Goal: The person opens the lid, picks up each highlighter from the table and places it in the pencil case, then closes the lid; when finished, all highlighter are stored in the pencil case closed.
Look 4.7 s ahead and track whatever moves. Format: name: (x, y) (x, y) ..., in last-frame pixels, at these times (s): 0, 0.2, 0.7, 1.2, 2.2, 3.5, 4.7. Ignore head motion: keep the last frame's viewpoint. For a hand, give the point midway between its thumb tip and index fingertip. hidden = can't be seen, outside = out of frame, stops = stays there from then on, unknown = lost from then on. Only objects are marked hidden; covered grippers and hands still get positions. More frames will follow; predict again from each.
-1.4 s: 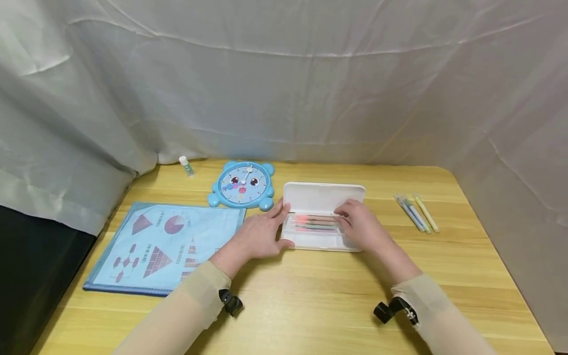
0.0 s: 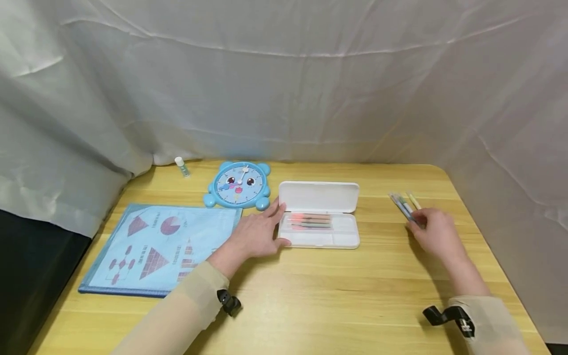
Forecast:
blue highlighter: (404, 210) (403, 209) (400, 211) (400, 196) (344, 202) (310, 243) (311, 242)
right hand: (410, 220) (410, 220) (409, 221) (413, 207) (361, 209) (325, 240) (411, 205)

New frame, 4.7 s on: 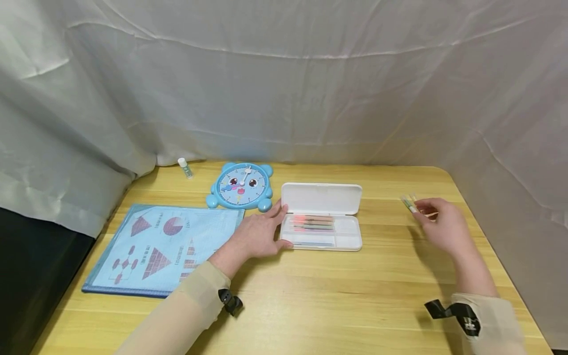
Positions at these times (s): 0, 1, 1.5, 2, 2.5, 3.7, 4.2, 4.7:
green highlighter: (412, 208) (413, 213) (400, 198) (361, 204) (325, 220) (309, 238) stops
right hand: (415, 207) (424, 223) (412, 207) (375, 211) (345, 224) (323, 239) (344, 228) (392, 210)

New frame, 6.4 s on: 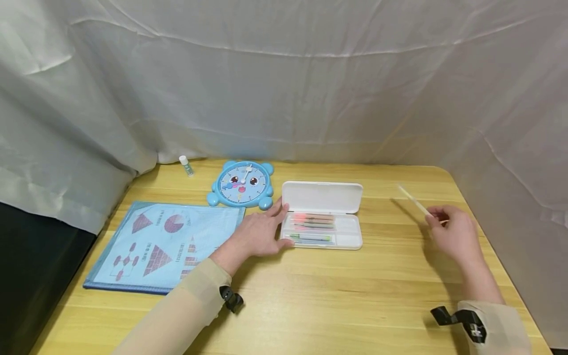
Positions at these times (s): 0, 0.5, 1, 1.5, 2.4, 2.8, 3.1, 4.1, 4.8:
yellow highlighter: (416, 203) (389, 198) (352, 212) (323, 225) (311, 234) stops
right hand: (428, 213) (403, 210) (366, 219) (339, 228) (325, 236) (325, 235) (325, 234) (364, 181) (357, 190)

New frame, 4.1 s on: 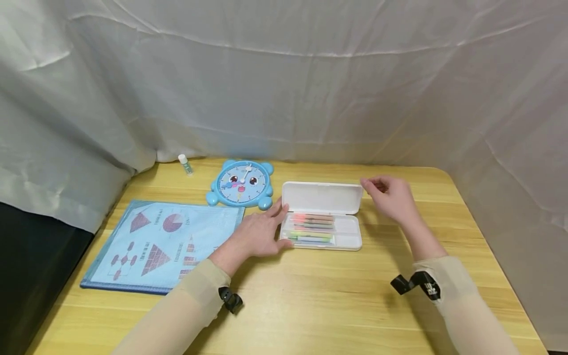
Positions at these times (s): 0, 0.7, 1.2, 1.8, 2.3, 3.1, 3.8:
white pencil case lid: (322, 197) (322, 198) (322, 198) (323, 201) (322, 205) (322, 212) (323, 224)
left hand: (293, 223) (293, 223) (290, 216) (290, 217) (291, 221) (291, 208) (292, 223)
right hand: (365, 182) (357, 191) (356, 193) (358, 197) (359, 204) (360, 214) (356, 226)

